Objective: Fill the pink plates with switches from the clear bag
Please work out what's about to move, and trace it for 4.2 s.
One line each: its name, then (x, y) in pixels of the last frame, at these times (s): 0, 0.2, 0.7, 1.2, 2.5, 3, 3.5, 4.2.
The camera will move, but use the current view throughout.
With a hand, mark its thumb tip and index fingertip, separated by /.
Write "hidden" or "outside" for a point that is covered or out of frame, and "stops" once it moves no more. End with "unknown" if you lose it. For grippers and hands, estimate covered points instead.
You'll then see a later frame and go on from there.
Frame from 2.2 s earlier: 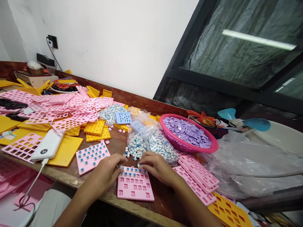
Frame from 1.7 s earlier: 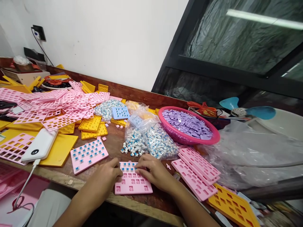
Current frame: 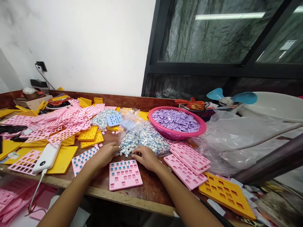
left hand: (116, 153)/(120, 155) (117, 154)/(120, 157) (115, 164)/(115, 167) (117, 172)/(117, 175) (120, 171)/(120, 173) (118, 156)/(120, 158) unknown
right hand: (134, 156)/(132, 156) (134, 163)/(132, 164) (131, 165)/(129, 165) (130, 166)/(129, 167) (123, 149)/(122, 151) (134, 164)/(134, 167) (136, 163)/(137, 167) (138, 164)/(138, 167)

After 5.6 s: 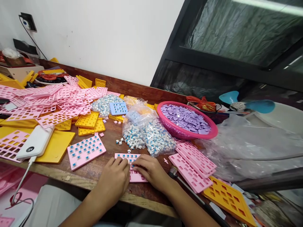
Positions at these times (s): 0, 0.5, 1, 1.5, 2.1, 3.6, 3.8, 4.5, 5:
left hand: (128, 171)/(130, 171) (128, 152)/(133, 155) (123, 148)/(128, 150) (123, 174)/(125, 175) (121, 169)/(123, 172) (119, 144)/(122, 142) (120, 141)/(123, 140) (123, 174)/(119, 175) (122, 175)/(121, 175)
right hand: (134, 168)/(132, 167) (133, 166)/(133, 169) (134, 166)/(132, 167) (132, 166)/(131, 167) (135, 147)/(130, 147) (139, 166)/(137, 165) (140, 165)/(138, 165) (140, 164)/(138, 166) (120, 142)/(120, 142)

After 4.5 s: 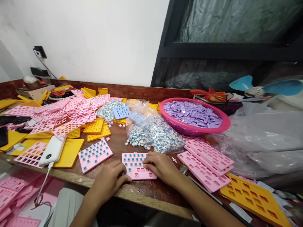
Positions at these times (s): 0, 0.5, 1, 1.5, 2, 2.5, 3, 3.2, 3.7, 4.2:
left hand: (129, 175)/(125, 176) (128, 176)/(127, 176) (126, 175)/(131, 179) (127, 175)/(128, 179) (129, 141)/(128, 141) (132, 163)/(137, 162) (137, 174)/(137, 177) (137, 174)/(137, 177) (136, 176)/(139, 177) (136, 174)/(140, 176)
right hand: (146, 165)/(144, 167) (125, 145)/(125, 145) (139, 165)/(143, 162) (138, 171)/(136, 170) (139, 168)/(138, 170) (141, 155)/(140, 155) (134, 144)/(133, 147) (135, 144)/(133, 144) (136, 145)/(133, 145) (142, 170)/(143, 168)

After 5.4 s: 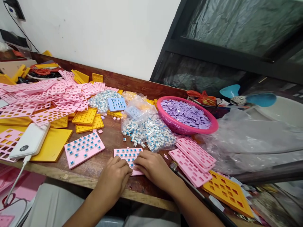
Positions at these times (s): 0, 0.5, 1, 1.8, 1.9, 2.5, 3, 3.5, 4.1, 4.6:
left hand: (131, 171)/(133, 176) (131, 172)/(132, 175) (130, 174)/(132, 174) (125, 142)/(127, 141) (126, 143)/(127, 143) (141, 167)/(142, 168) (141, 166)/(141, 168) (147, 183)/(144, 171) (140, 177)/(140, 162) (138, 176)/(140, 161)
right hand: (135, 166)/(137, 167) (137, 165)/(137, 167) (138, 168)/(136, 167) (134, 144)/(137, 144) (133, 144)/(136, 144) (147, 166)/(145, 162) (146, 165)/(142, 166) (145, 165)/(143, 165) (145, 146)/(145, 146) (143, 171)/(146, 170)

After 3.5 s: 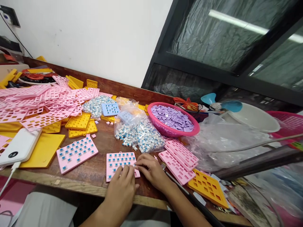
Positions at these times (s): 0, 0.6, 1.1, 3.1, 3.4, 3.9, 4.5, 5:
pink plate with blue switches: (122, 166) (123, 166) (122, 166) (81, 147) (77, 148) stops
pink plate with square holes: (182, 153) (182, 153) (182, 153) (180, 151) (149, 165) (120, 169) stops
left hand: (138, 182)/(135, 171) (131, 177)/(132, 163) (130, 177)/(131, 162) (74, 157)/(70, 140) (72, 150)/(64, 132) (117, 177)/(119, 162) (111, 152)/(119, 149) (112, 151)/(119, 148)
right hand: (136, 166)/(134, 166) (137, 148)/(136, 148) (134, 171)/(137, 170) (181, 158)/(186, 147) (155, 184)/(153, 159) (127, 147)/(125, 137) (132, 150)/(128, 144) (130, 150)/(128, 149)

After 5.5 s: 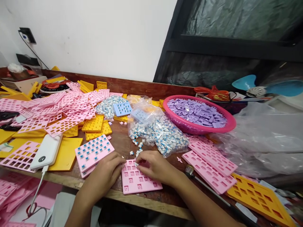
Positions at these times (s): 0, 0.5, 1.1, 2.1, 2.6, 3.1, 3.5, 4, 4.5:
left hand: (124, 163)/(129, 166) (122, 166)/(124, 168) (121, 163)/(129, 163) (126, 163)/(130, 166) (123, 164)/(130, 166) (117, 157)/(123, 154) (122, 161)/(122, 162) (123, 167)/(126, 170) (120, 168)/(126, 169)
right hand: (139, 166)/(137, 165) (131, 165)/(125, 164) (132, 163)/(127, 163) (133, 161)/(130, 159) (135, 153)/(133, 152) (140, 162)/(136, 164) (138, 162)/(137, 162) (137, 163)/(137, 163) (137, 154)/(135, 153)

